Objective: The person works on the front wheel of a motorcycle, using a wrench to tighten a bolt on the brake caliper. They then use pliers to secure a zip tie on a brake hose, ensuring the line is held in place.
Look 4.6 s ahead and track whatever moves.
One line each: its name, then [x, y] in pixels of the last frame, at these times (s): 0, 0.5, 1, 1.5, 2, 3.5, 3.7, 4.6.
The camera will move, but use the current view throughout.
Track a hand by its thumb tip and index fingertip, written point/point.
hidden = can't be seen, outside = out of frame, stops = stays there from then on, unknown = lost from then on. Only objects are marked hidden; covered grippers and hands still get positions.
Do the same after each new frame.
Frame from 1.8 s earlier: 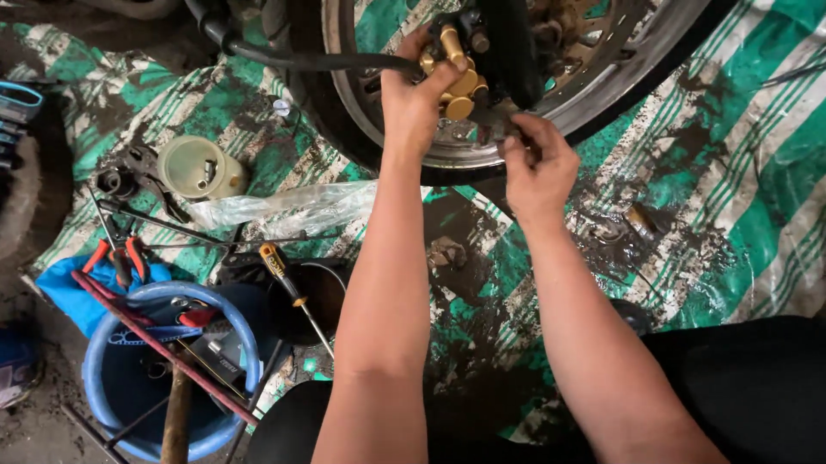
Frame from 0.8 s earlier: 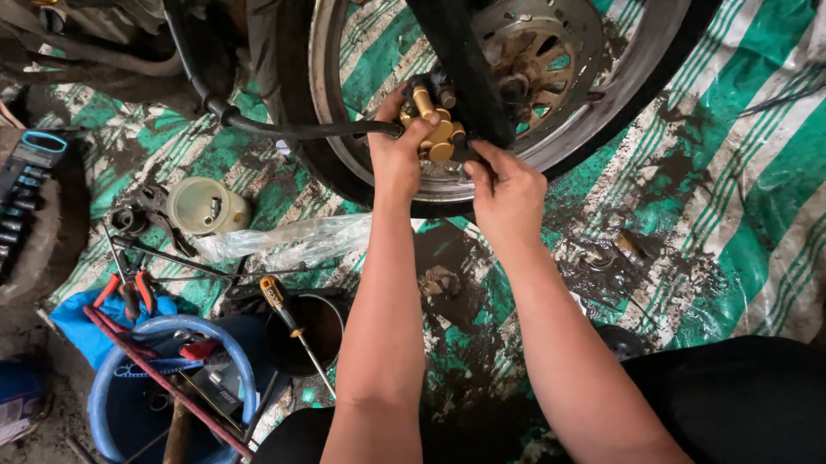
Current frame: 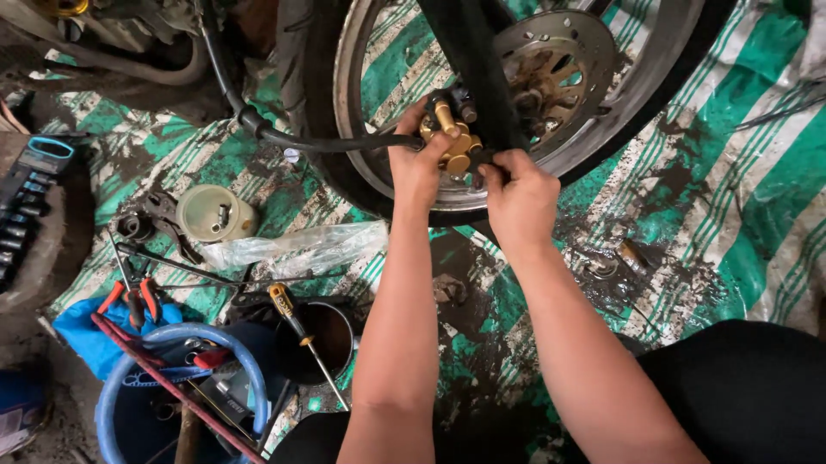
right hand: [479, 166]/[491, 160] [482, 170]/[492, 163] [487, 163]/[497, 166] [482, 166]/[493, 179] [479, 158]/[487, 176] [482, 155]/[491, 175] [474, 162]/[493, 165] [478, 160]/[491, 172]

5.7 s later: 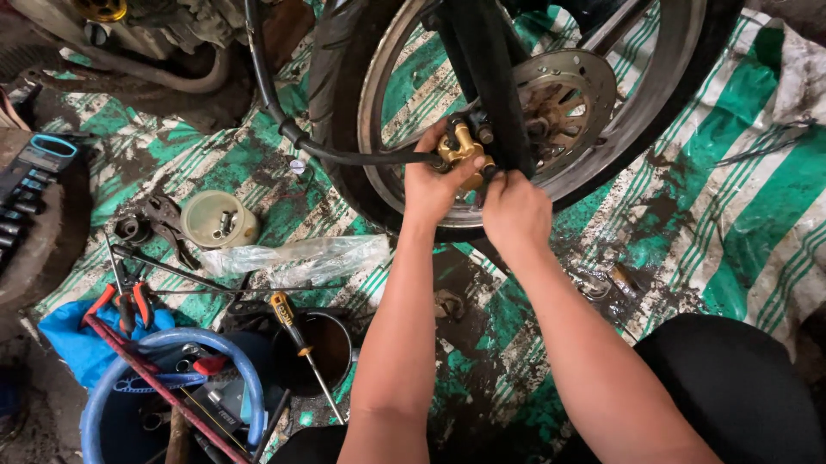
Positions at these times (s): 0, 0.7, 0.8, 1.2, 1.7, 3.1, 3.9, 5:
long T-handle socket wrench: [274, 423] [274, 423] [274, 423] [274, 423] [274, 423] [274, 423] [274, 423] [263, 439]
thin black T-handle wrench: hidden [144, 463] [144, 463] [144, 463] [144, 463] outside outside outside
left hand: [480, 159]/[447, 119] [483, 160]/[450, 121] [485, 161]/[453, 121] [494, 161]/[476, 127] [387, 269]/[359, 225] outside outside [256, 450]/[262, 424]
right hand: [496, 172]/[496, 194] [505, 180]/[493, 188] [512, 178]/[496, 191] [516, 172]/[500, 168] [419, 296]/[425, 298] [452, 281]/[456, 274] [444, 299]/[439, 289] [452, 293]/[446, 282]

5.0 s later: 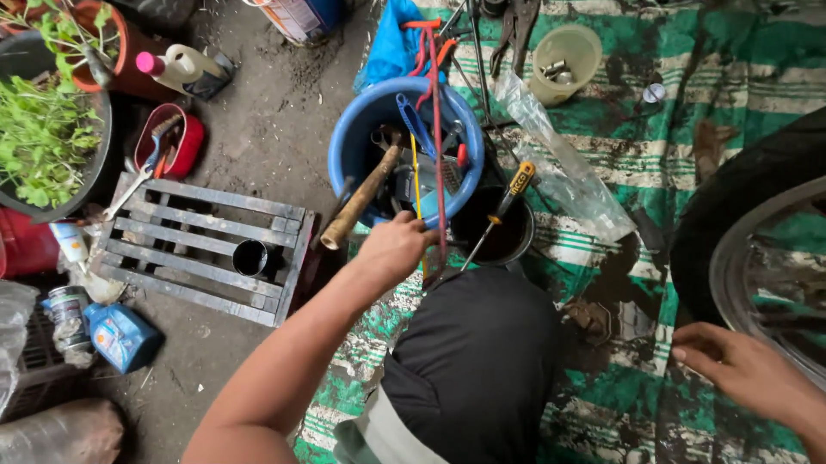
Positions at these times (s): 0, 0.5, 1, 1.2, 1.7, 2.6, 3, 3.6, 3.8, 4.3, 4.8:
long T-handle socket wrench: [407, 232] [389, 234] [318, 170] [263, 175] [302, 150] outside outside outside outside outside outside
left hand: [426, 243]/[442, 234] [376, 231]/[390, 233] [245, 150]/[257, 181] [155, 109]/[162, 140] [217, 123]/[184, 102] [653, 310]/[656, 304] [756, 456]/outside outside outside outside outside
right hand: [672, 355]/[669, 338] [670, 351]/[667, 337] [670, 348]/[665, 342] [665, 348]/[662, 339] [657, 345]/[646, 329] outside outside outside outside outside outside/[822, 414]

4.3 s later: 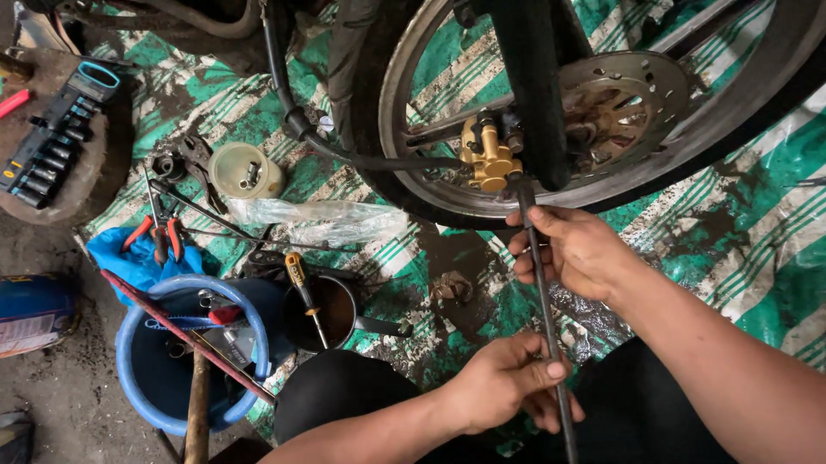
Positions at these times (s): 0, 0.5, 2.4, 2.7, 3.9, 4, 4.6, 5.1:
black brake hose: [323, 147] [323, 147] [323, 147] [323, 147] [323, 147] [323, 147] [269, 110] [257, 94]
left hand: [564, 366]/[553, 372] [576, 365]/[574, 365] [560, 344]/[563, 338] [558, 346]/[559, 343] [500, 330]/[512, 315] [381, 252]/[393, 241] [299, 130]/[284, 95] [322, 133]/[294, 110]
right hand: [532, 211]/[512, 223] [530, 271]/[525, 261] [640, 463]/[547, 447] outside outside/[584, 430] outside/[582, 430] outside/[574, 423] outside/[573, 424]

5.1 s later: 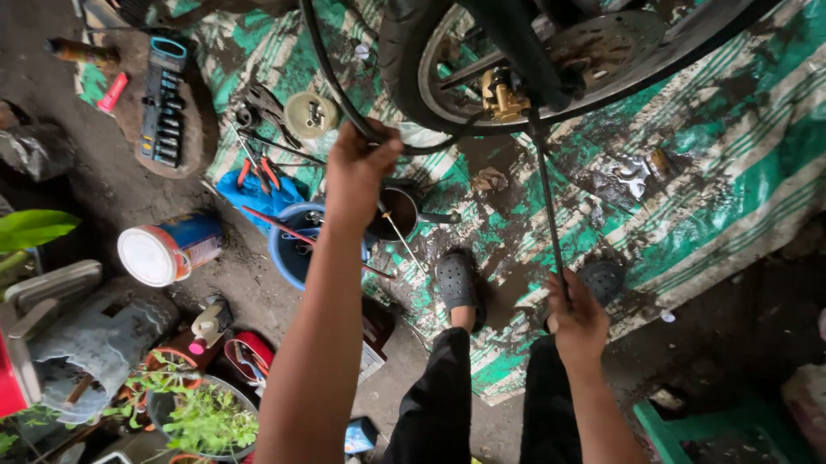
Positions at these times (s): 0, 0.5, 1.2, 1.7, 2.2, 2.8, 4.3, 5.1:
long T-handle socket wrench: [549, 206] [553, 209] [545, 227] [539, 210] [537, 207] [536, 198] [547, 200] [542, 205]
left hand: [402, 143]/[382, 128] [495, 210]/[500, 203] [542, 217]/[534, 195] [535, 194]/[542, 177] [539, 204]/[547, 197] [539, 199]/[547, 196] [547, 204]/[554, 196] [545, 203]/[549, 198]
right hand: [554, 300]/[565, 275] [608, 297]/[572, 278] [562, 330]/[566, 298] [546, 309]/[557, 280] [584, 301]/[530, 293] [580, 302]/[553, 299] [582, 315]/[558, 314] [581, 319]/[594, 320]

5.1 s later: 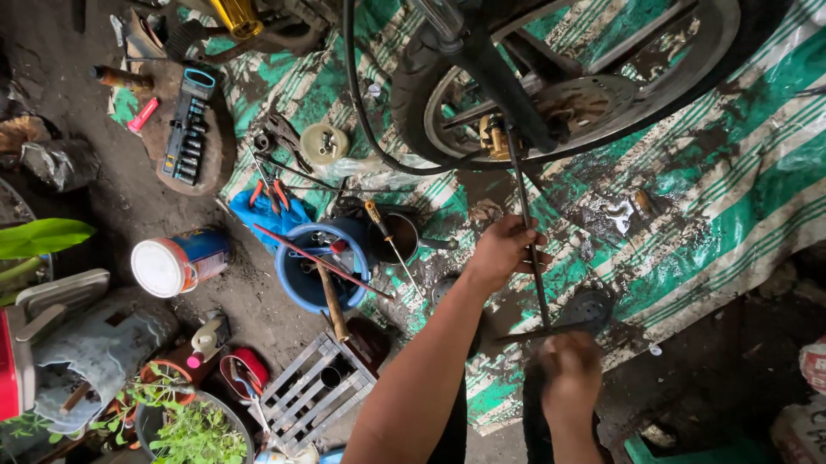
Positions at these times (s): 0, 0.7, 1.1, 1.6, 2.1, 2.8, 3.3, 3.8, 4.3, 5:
long T-handle socket wrench: [529, 232] [526, 233] [527, 233] [533, 228] [531, 228] [536, 233] [546, 248] [547, 240] [546, 239] [546, 231]
left hand: [531, 230]/[536, 226] [528, 231]/[537, 225] [534, 261]/[522, 235] [559, 261]/[560, 253] [569, 255]/[566, 261] [539, 217]/[515, 205] [545, 232]/[539, 217] [542, 220]/[533, 206] [540, 218]/[531, 205] [529, 257]/[562, 253]
right hand: [563, 337]/[575, 339] [521, 322]/[545, 295] [524, 318]/[541, 283] [531, 312]/[543, 285] [543, 308]/[553, 280] [540, 312]/[549, 280] [554, 334]/[558, 296] [558, 322]/[566, 284] [539, 314]/[560, 282] [543, 320]/[555, 268]

